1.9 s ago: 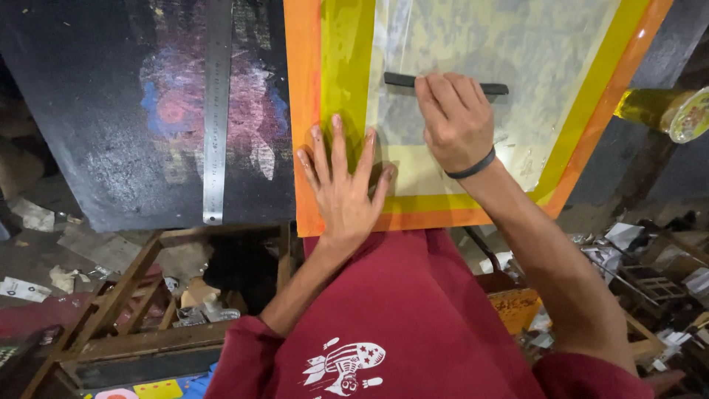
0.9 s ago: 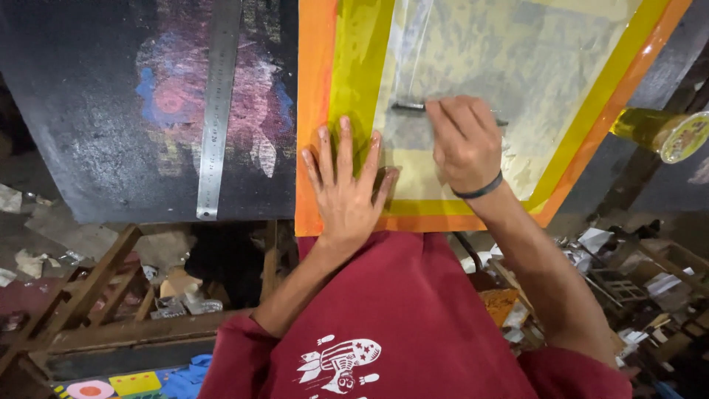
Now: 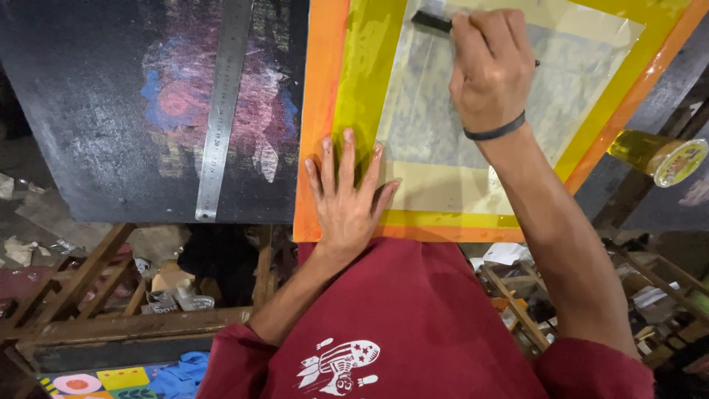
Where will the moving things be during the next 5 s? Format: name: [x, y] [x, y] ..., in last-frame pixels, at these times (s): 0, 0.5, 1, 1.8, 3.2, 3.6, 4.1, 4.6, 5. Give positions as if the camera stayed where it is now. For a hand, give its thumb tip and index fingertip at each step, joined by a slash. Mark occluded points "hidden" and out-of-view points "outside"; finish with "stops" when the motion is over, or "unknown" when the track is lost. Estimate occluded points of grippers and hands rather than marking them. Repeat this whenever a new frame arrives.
black plastic scraper strip: [474, 38] outside [439, 151] [460, 46] [485, 202] [489, 210] [483, 210] [467, 177] [468, 155]
left hand: [401, 179]/[379, 145] [402, 182]/[381, 148] [388, 189]/[369, 151] [385, 185]/[374, 153] [422, 145]/[429, 98] [440, 110]/[440, 40] outside outside [427, 143]/[422, 122]
right hand: [475, 23]/[460, 18] outside [425, 155]/[417, 146] [452, 30]/[447, 30] [491, 198]/[500, 194] [498, 205]/[503, 202] [492, 204]/[495, 199] [456, 169]/[456, 163] [445, 151]/[446, 144]

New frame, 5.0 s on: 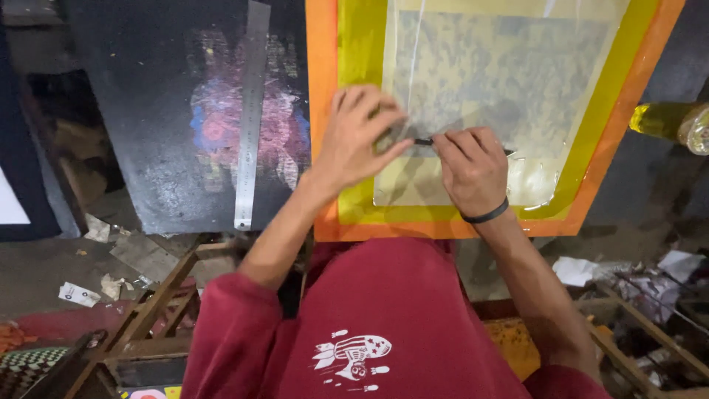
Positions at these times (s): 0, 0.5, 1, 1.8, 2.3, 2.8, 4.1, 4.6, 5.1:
black plastic scraper strip: [460, 146] [450, 119] [450, 89] [453, 36] [458, 12] outside hidden [542, 146] [572, 162]
left hand: [414, 138]/[405, 119] [400, 111]/[396, 112] [398, 81]/[396, 85] [398, 29]/[391, 39] [396, 9]/[393, 10] outside [442, 48]/[432, 22] [401, 25]/[394, 6] [414, 40]/[397, 4]
right hand: [437, 145]/[438, 139] [433, 120]/[434, 116] [444, 83]/[432, 84] [448, 28]/[434, 35] [444, 4]/[439, 8] outside unknown

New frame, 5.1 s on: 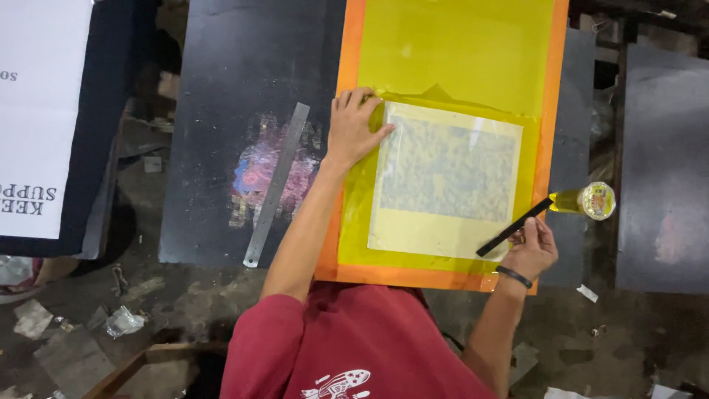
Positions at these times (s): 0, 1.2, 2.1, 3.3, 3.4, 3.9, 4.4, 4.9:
black plastic scraper strip: [515, 227] [511, 225] [512, 225] [462, 193] [449, 197] [443, 209] [444, 213] [445, 217]
left hand: [392, 125]/[381, 103] [385, 119]/[380, 100] [394, 129]/[383, 99] [393, 165]/[394, 155] [392, 180]/[395, 169] [404, 160]/[401, 134] [401, 183]/[398, 152] [406, 186]/[398, 151]
right hand: [531, 218]/[536, 220] [526, 213]/[524, 216] [526, 213]/[524, 215] [461, 188]/[461, 182] [449, 192]/[447, 187] [442, 204]/[442, 201] [442, 213]/[440, 210] [446, 216]/[443, 213]

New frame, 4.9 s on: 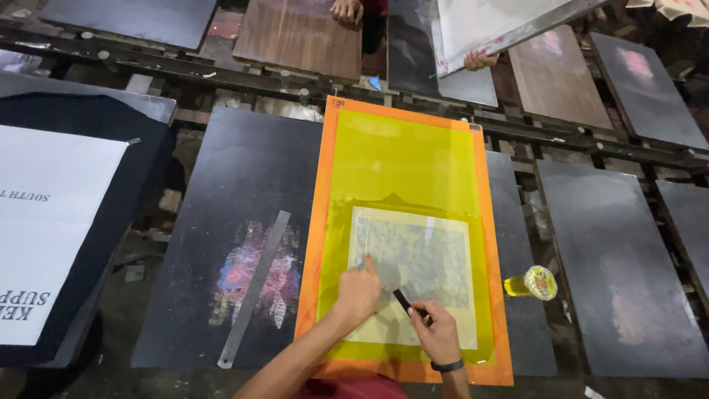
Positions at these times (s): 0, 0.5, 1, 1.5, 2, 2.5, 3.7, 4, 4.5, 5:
black plastic scraper strip: [411, 310] [414, 311] [411, 314] [409, 314] [415, 310] [435, 319] [468, 312] [472, 306] [460, 303] [465, 318]
left hand: [375, 284]/[366, 253] [385, 269]/[367, 238] [387, 252]/[367, 224] [385, 256]/[369, 227] [380, 300]/[363, 269] [381, 273]/[368, 245] [419, 260]/[404, 252] [381, 246]/[366, 244] [381, 287]/[369, 267] [394, 290]/[373, 265]
right hand: [411, 309]/[409, 307] [413, 312]/[411, 309] [411, 314]/[410, 311] [409, 314]/[408, 310] [414, 306]/[415, 303] [433, 305]/[432, 302] [471, 301]/[470, 294] [474, 297]/[473, 290] [461, 295]/[464, 292] [467, 307]/[470, 305]

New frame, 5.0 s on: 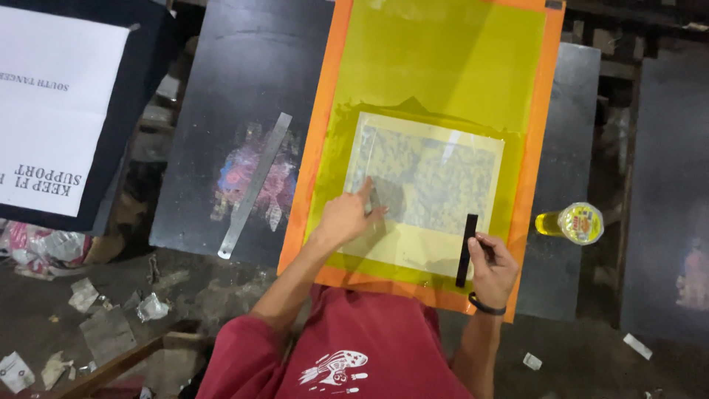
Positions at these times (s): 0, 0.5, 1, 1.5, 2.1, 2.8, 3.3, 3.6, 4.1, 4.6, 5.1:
black plastic scraper strip: [466, 250] [466, 237] [464, 241] [462, 245] [457, 245] [462, 231] [459, 231] [472, 229] [476, 229] [480, 238] [472, 242]
left hand: [386, 211]/[372, 182] [400, 207]/[383, 189] [399, 207]/[372, 176] [402, 208]/[375, 176] [403, 217]/[377, 184] [361, 121]/[361, 113] [368, 115]/[369, 113] [369, 114]/[365, 116] [372, 109]/[369, 113] [354, 115]/[348, 114] [347, 118]/[344, 108]
right hand: [472, 239]/[477, 238] [473, 227]/[476, 222] [471, 228]/[471, 225] [469, 232]/[469, 229] [464, 232]/[463, 230] [464, 220]/[468, 217] [462, 219]/[466, 217] [474, 219]/[479, 215] [482, 219]/[482, 213] [486, 230]/[490, 225] [478, 233]/[482, 231]

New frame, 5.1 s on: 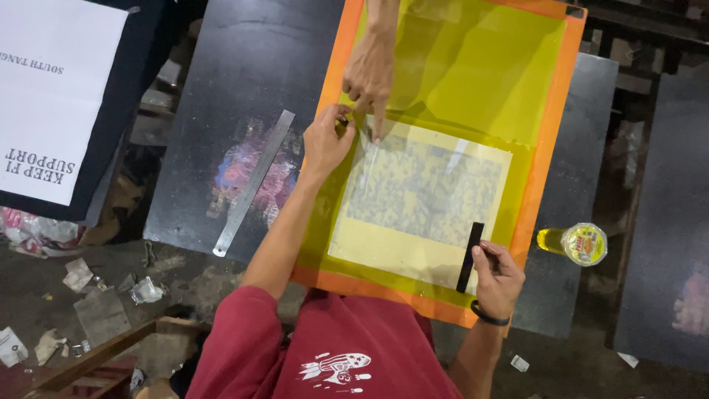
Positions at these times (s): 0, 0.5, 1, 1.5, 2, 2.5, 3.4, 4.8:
black plastic scraper strip: [470, 257] [464, 258] [462, 259] [459, 261] [458, 259] [458, 260] [395, 207] [396, 165]
left hand: [351, 122]/[348, 112] [350, 124]/[348, 113] [351, 123]/[348, 114] [351, 122]/[348, 112] [350, 122]/[349, 112] [351, 122]/[348, 112] [359, 235]/[365, 225] [354, 227]/[361, 220]
right hand: [477, 248]/[482, 246] [471, 249]/[475, 247] [468, 249]/[472, 246] [467, 251]/[470, 249] [465, 250]/[469, 247] [462, 251]/[466, 249] [380, 202]/[379, 198] [379, 159]/[382, 158]

